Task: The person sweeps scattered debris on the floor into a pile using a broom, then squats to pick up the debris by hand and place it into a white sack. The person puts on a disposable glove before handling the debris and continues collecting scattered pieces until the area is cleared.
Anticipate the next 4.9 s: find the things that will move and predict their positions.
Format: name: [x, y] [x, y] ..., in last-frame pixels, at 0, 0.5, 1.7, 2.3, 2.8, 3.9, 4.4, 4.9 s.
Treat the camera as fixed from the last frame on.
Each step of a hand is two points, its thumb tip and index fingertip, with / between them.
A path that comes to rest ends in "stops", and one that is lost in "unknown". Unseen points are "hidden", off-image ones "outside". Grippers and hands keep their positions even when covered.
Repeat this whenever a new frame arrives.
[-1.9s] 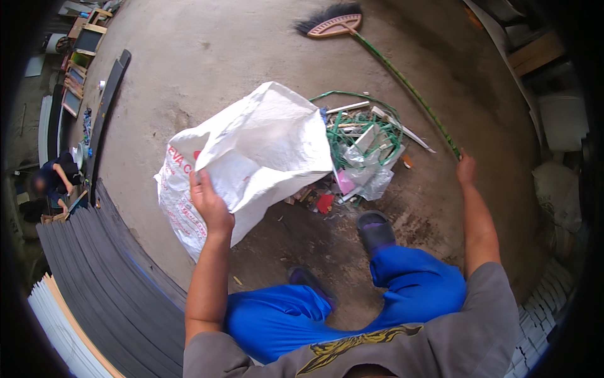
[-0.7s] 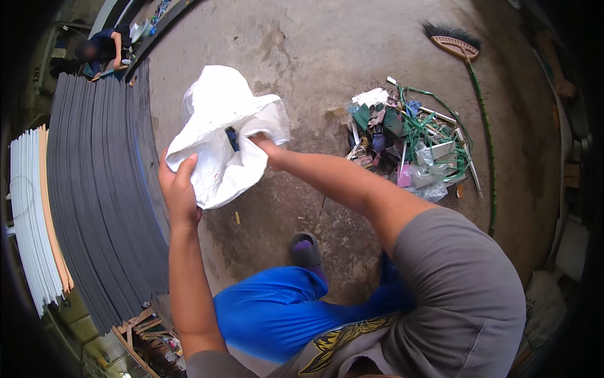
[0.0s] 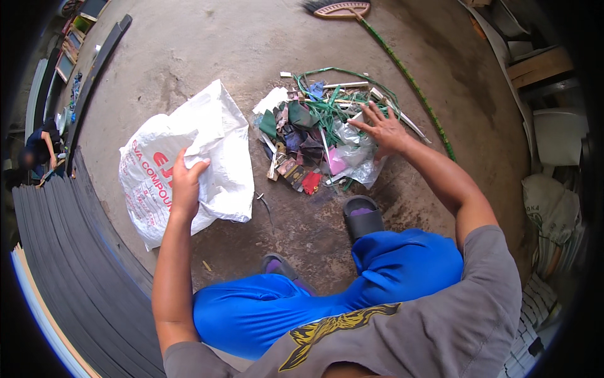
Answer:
clear disposable glove: [359, 156] [345, 127] [331, 116] [335, 96] [325, 98] [324, 86] [330, 85] [332, 90]
left hand: [205, 160]/[201, 146] [205, 161]/[196, 148] [307, 112]/[299, 119] [323, 117]/[321, 109] [337, 127]/[334, 123] [338, 113]/[333, 109] [331, 114]/[325, 120] [343, 125]/[336, 129]
right hand: [379, 159]/[351, 118] [361, 116]/[357, 107] [336, 100]/[341, 114] [338, 121]/[331, 117] [340, 100]/[338, 100] [330, 98]/[325, 92] [341, 85]/[324, 75] [335, 80]/[320, 80]

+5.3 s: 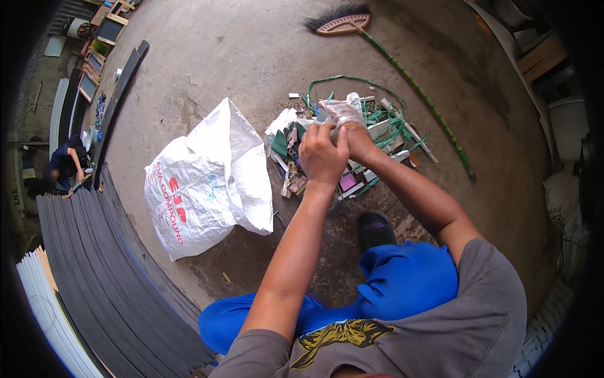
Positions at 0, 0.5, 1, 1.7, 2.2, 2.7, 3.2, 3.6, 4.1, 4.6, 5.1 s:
clear disposable glove: [342, 112] [350, 119] [340, 127] [334, 132] [331, 134] [333, 136] [329, 139] [326, 131] [321, 140] stops
left hand: [343, 131]/[334, 128] [343, 140]/[338, 141] [306, 130]/[307, 138] [300, 115]/[307, 116] [280, 114]/[294, 112] [309, 132]/[320, 132] [303, 127]/[306, 129] [286, 140]/[300, 128] [295, 119]/[308, 117] [291, 111]/[308, 114] [294, 117]/[309, 117]
right hand: [330, 135]/[332, 128] [336, 140]/[338, 118] [326, 142]/[324, 113] [320, 154]/[314, 132] [322, 156]/[315, 125] [318, 149]/[323, 126] [319, 153]/[312, 132] [320, 147]/[311, 121] [315, 163]/[301, 140] stops

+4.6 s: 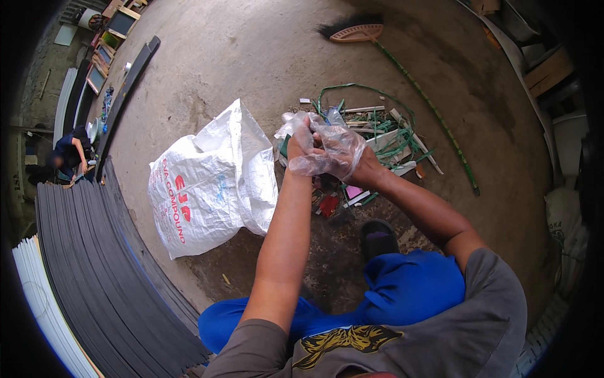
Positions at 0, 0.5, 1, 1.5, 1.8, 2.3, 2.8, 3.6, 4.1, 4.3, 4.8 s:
clear disposable glove: [330, 146] [331, 145] [330, 146] [336, 139] [340, 136] [359, 113] [365, 111] [367, 109] [352, 127] [352, 126] [347, 115]
left hand: [305, 116]/[322, 120] [307, 122]/[322, 123] [303, 119]/[322, 119] [256, 158]/[296, 129] [328, 161]/[332, 152] [369, 156]/[363, 149] [370, 146]/[362, 142] [370, 145]/[364, 144] [323, 102]/[330, 111] [318, 103]/[328, 109] [339, 148]/[334, 142]
right hand: [327, 171]/[314, 151] [327, 168]/[312, 149] [327, 167]/[314, 140] [329, 158]/[318, 133] [332, 145]/[326, 122] [377, 105]/[352, 105] [386, 101]/[358, 95] [373, 95]/[362, 86] [339, 151]/[333, 119] [338, 151]/[334, 117] [330, 135]/[336, 96]

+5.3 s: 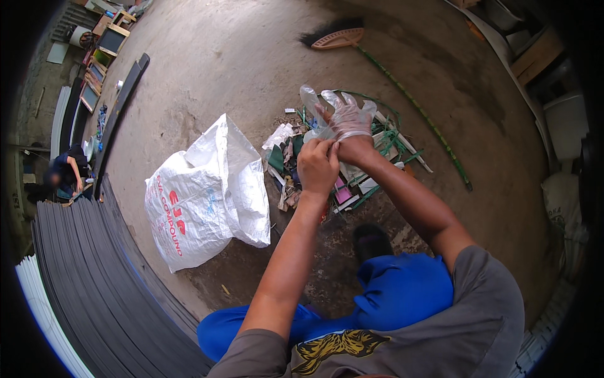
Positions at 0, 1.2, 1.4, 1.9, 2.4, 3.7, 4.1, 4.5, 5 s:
bunch of dark and pink scraps: [289, 159] [289, 159] [289, 159] [289, 159] [289, 159] [323, 188] [299, 153] [236, 186] [238, 189]
left hand: [336, 145]/[331, 141] [357, 153]/[353, 151] [362, 145]/[353, 142] [358, 154]/[349, 154] [351, 169]/[346, 169] [199, 187]/[206, 184] [182, 196]/[192, 185] [199, 182]/[213, 175] [197, 182]/[208, 179]
right hand: [323, 139]/[318, 105] [365, 82]/[341, 77] [340, 94]/[329, 80] [343, 94]/[323, 92] [358, 105]/[355, 85] [320, 174]/[310, 168] [308, 124]/[309, 116] [234, 183]/[229, 172] [233, 184]/[231, 166]

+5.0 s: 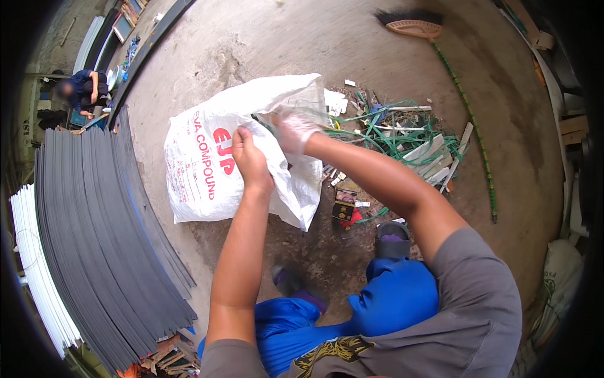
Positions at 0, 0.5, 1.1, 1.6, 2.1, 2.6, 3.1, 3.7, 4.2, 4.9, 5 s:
tangle of green straps and scraps: [406, 140] [406, 140] [406, 140] [392, 142] [375, 137] [377, 144] [379, 154] [357, 148] [322, 141] stops
bunch of white paper and sticks: [335, 102] [335, 102] [335, 102] [335, 102] [335, 102] [335, 102] [335, 102] [335, 102] [342, 105] [359, 121] [357, 122]
left hand: [237, 130]/[251, 130] [207, 141]/[213, 135] [272, 132]/[284, 139] [288, 130]/[296, 142] [297, 132]/[303, 148] [293, 134]/[303, 143] [290, 127]/[303, 131] [288, 130]/[299, 129] [259, 127]/[272, 124] [280, 129]/[292, 131] [280, 130]/[292, 131]
right hand: [272, 141]/[274, 121] [326, 119]/[319, 93] [425, 118]/[453, 107] [386, 127]/[420, 108] [368, 138]/[389, 113] [385, 136]/[391, 117] [398, 132]/[401, 120] [271, 138]/[275, 129] [337, 91]/[341, 79] [369, 137]/[376, 93] [367, 144]/[372, 96]

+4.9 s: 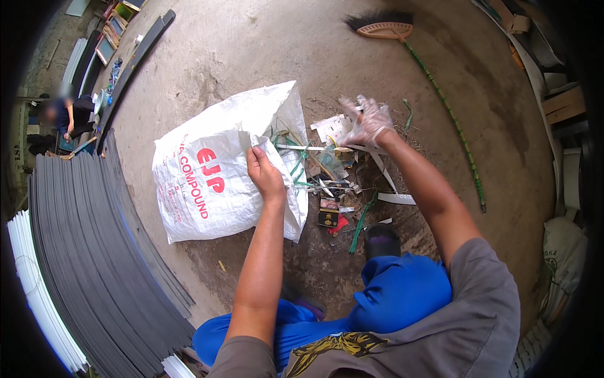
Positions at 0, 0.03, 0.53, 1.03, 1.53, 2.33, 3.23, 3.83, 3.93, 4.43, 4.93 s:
white woven sack with red print: [231, 165] [232, 165] [230, 169] [228, 170] [237, 170] [237, 171] [243, 175] [244, 176] [245, 177] [240, 173] [231, 170]
bunch of white paper and sticks: [332, 130] [331, 132] [322, 172] [305, 141] hidden hidden hidden hidden hidden hidden hidden
flat white plastic strip: [396, 198] [396, 198] [396, 198] [396, 198] [396, 198] [396, 198] [370, 184] [367, 175] [362, 130] stops
left hand: [256, 147]/[267, 148] [256, 147]/[268, 148] [261, 152]/[272, 159] [273, 146]/[280, 140] [264, 143]/[270, 140] [234, 151]/[246, 151] [274, 147]/[281, 149] [280, 144]/[285, 145] [279, 144]/[285, 144] [244, 132]/[254, 128] [189, 148]/[200, 139]
right hand: [344, 144]/[347, 101] [342, 152]/[343, 105] [320, 177]/[323, 169] [295, 150]/[298, 142] [252, 168]/[252, 157] [333, 197]/[311, 188] [376, 186]/[375, 162] [375, 190]/[365, 173] [389, 210]/[373, 203] [370, 182]/[359, 176] [325, 216]/[310, 214]

